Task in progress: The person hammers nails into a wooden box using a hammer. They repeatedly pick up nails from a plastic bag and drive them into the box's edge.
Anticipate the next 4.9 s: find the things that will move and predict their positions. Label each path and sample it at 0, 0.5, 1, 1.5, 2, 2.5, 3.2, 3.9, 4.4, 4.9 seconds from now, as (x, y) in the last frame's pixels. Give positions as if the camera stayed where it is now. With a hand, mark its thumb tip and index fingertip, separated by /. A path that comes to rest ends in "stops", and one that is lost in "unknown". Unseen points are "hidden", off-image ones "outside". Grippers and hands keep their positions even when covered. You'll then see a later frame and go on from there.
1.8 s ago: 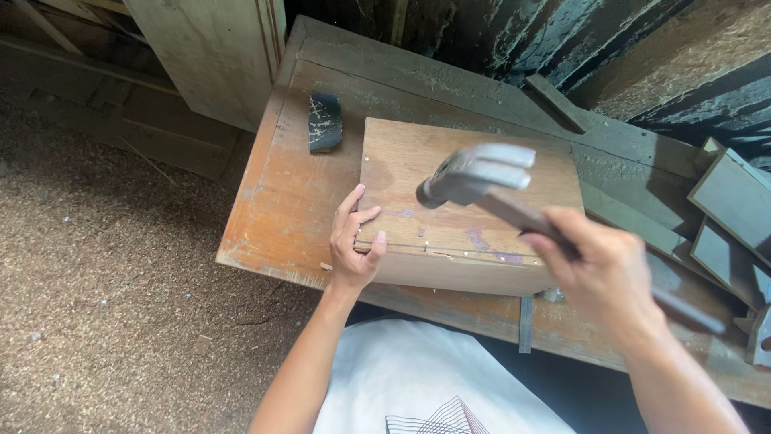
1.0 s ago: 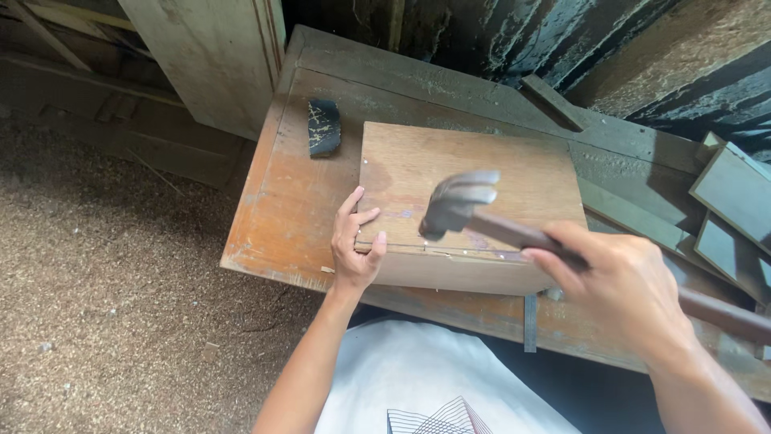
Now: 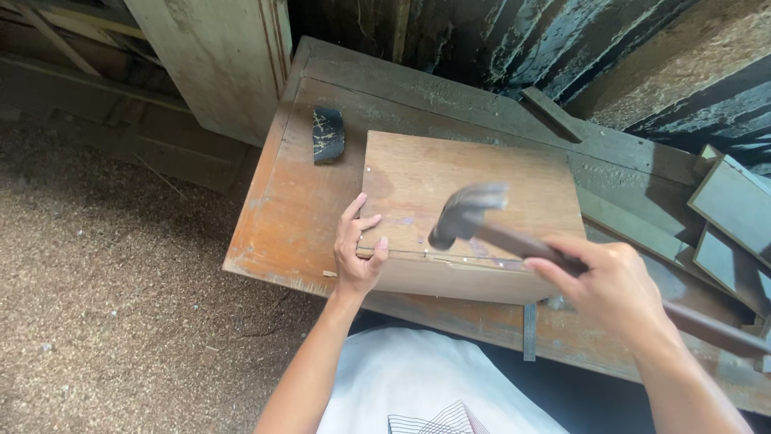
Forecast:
claw hammer with wooden handle: (524, 247) (526, 248) (516, 255) (519, 245) (527, 241) (528, 237) (500, 265) (534, 251) (531, 252) (530, 257)
right hand: (530, 267)/(541, 249) (531, 272)/(541, 250) (520, 273)/(538, 260) (526, 266)/(535, 244) (530, 260)/(539, 237) (529, 258)/(540, 235) (502, 283)/(512, 265) (532, 270)/(540, 253) stops

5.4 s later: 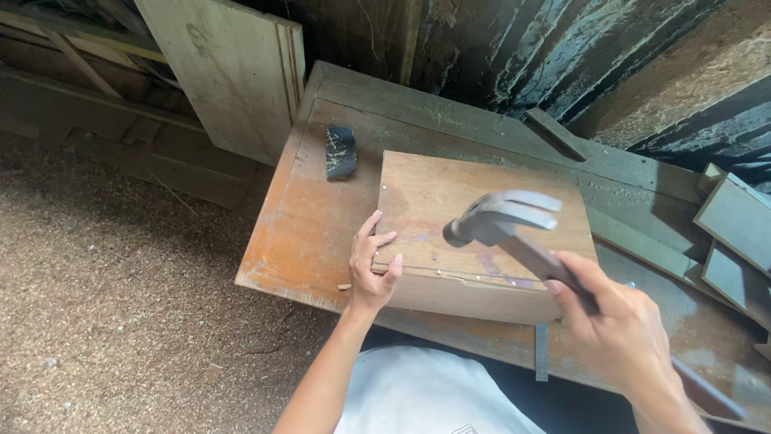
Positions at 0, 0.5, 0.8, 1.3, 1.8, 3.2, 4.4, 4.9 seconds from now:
claw hammer with wooden handle: (542, 264) (545, 261) (514, 285) (513, 287) (507, 292) (535, 281) (544, 257) (544, 253)
left hand: (399, 255)/(392, 236) (401, 256)/(390, 235) (424, 287)/(394, 237) (423, 285)/(393, 237) (424, 286)/(395, 238) (423, 285)/(395, 236) (428, 290)/(423, 264) (435, 282)/(433, 282)
right hand: (551, 284)/(555, 254) (554, 286)/(559, 253) (521, 308)/(525, 281) (517, 307)/(520, 277) (512, 311)/(511, 269) (538, 303)/(540, 264) (545, 271)/(555, 245) (540, 267)/(552, 243)

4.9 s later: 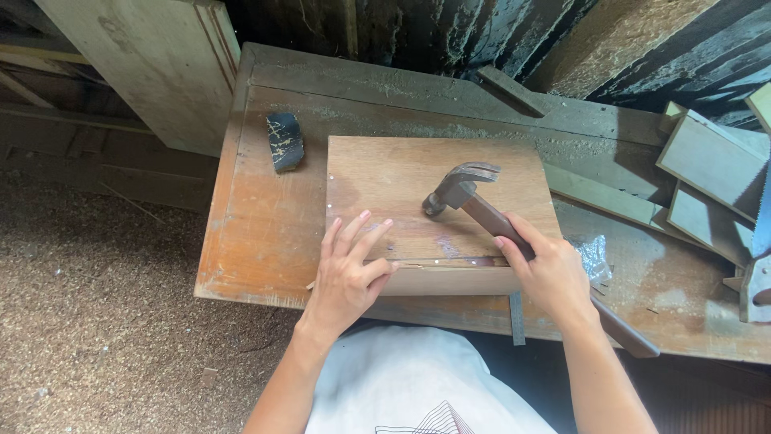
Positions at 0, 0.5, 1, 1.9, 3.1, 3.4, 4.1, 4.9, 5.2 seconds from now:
claw hammer with wooden handle: (500, 227) (520, 243) (542, 269) (541, 281) (641, 280) (637, 279) (642, 261) stops
plywood box: (436, 212) (427, 216) (431, 210) (420, 210) (438, 217) stops
left hand: (391, 272)/(388, 272) (432, 274)/(434, 257) (482, 267)/(486, 254) (482, 265)/(497, 259) (632, 302)/(632, 286) (597, 303)/(610, 244) (601, 294)/(603, 240) (601, 291)/(604, 240) (611, 301)/(618, 241)
right hand: (497, 242)/(508, 215) (517, 255)/(527, 235) (537, 282)/(550, 258) (528, 289)/(545, 258) (639, 288)/(630, 279) (634, 290)/(626, 282) (626, 285)/(626, 281) (620, 281)/(619, 279) (620, 282)/(618, 283)

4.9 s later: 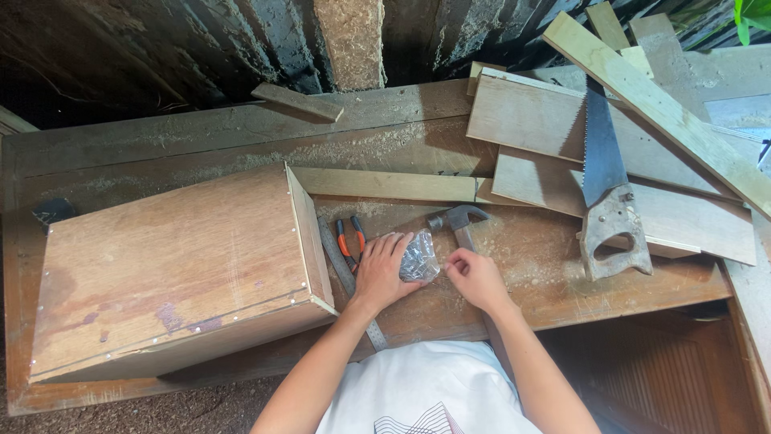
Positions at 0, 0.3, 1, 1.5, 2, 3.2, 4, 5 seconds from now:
claw hammer with wooden handle: (464, 240) (464, 240) (469, 254) (458, 261) (319, 313) (167, 332) stops
small metal nail: (446, 265) (450, 265) (411, 262) (395, 284) (239, 374) (82, 352) (79, 353) (84, 350)
left hand: (423, 285)/(409, 233) (429, 296)/(415, 233) (413, 267)/(413, 256) (391, 289)/(394, 281) (245, 377)/(234, 370) (81, 361)/(86, 353) (77, 363)/(81, 356) (80, 359)/(89, 355)
right hand: (448, 267)/(450, 264) (453, 267)/(454, 267) (460, 267)/(486, 251) (451, 270)/(455, 264) (305, 330)/(309, 316) (152, 352)/(162, 340) (144, 349)/(155, 340) (146, 349)/(156, 339)

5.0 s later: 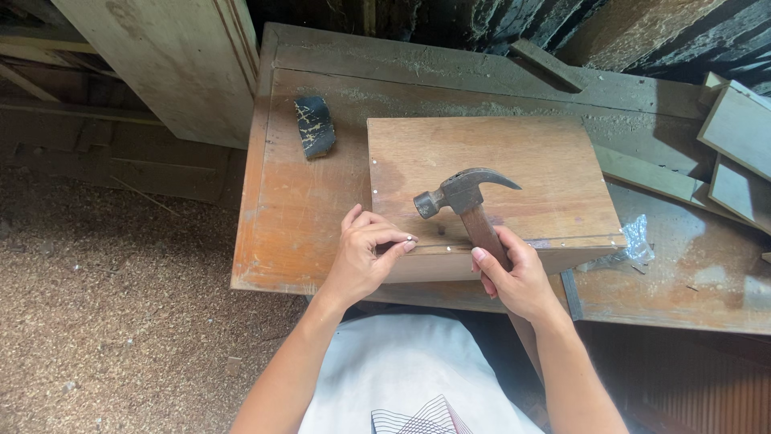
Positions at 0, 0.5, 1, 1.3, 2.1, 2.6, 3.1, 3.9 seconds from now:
claw hammer with wooden handle: (485, 241) (486, 241) (481, 250) (483, 245) (489, 240) (487, 238) (488, 236) (508, 250)
right hand: (475, 252)/(473, 246) (473, 254)/(473, 244) (472, 269)/(476, 250) (479, 262)/(481, 237) (482, 253)/(491, 238) (481, 253)/(491, 237) (482, 252)/(492, 235) (515, 272)/(526, 245)

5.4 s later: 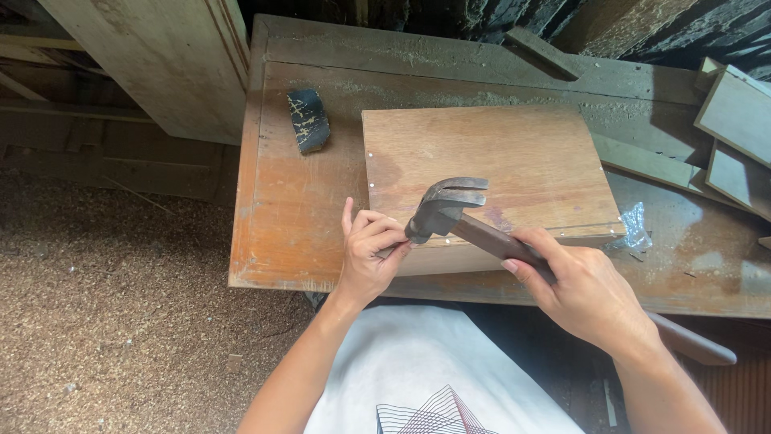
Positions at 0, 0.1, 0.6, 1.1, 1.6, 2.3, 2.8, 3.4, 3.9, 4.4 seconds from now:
claw hammer with wooden handle: (504, 246) (504, 244) (503, 238) (506, 242) (502, 250) (500, 253) (504, 257) (519, 247) (516, 260) (511, 252)
left hand: (416, 244)/(410, 242) (415, 244)/(410, 243) (417, 242)/(413, 242) (416, 244)/(412, 242) (408, 261)/(399, 216) (412, 258)/(391, 220) (411, 259)/(391, 222) (406, 256)/(389, 223) stops
right hand: (507, 265)/(519, 239) (510, 265)/(518, 236) (512, 263)/(520, 231) (511, 264)/(519, 236) (500, 269)/(511, 243) (505, 275)/(517, 254) (508, 279)/(521, 253) (526, 273)/(537, 249) (519, 285)/(533, 257) (518, 280)/(528, 261)

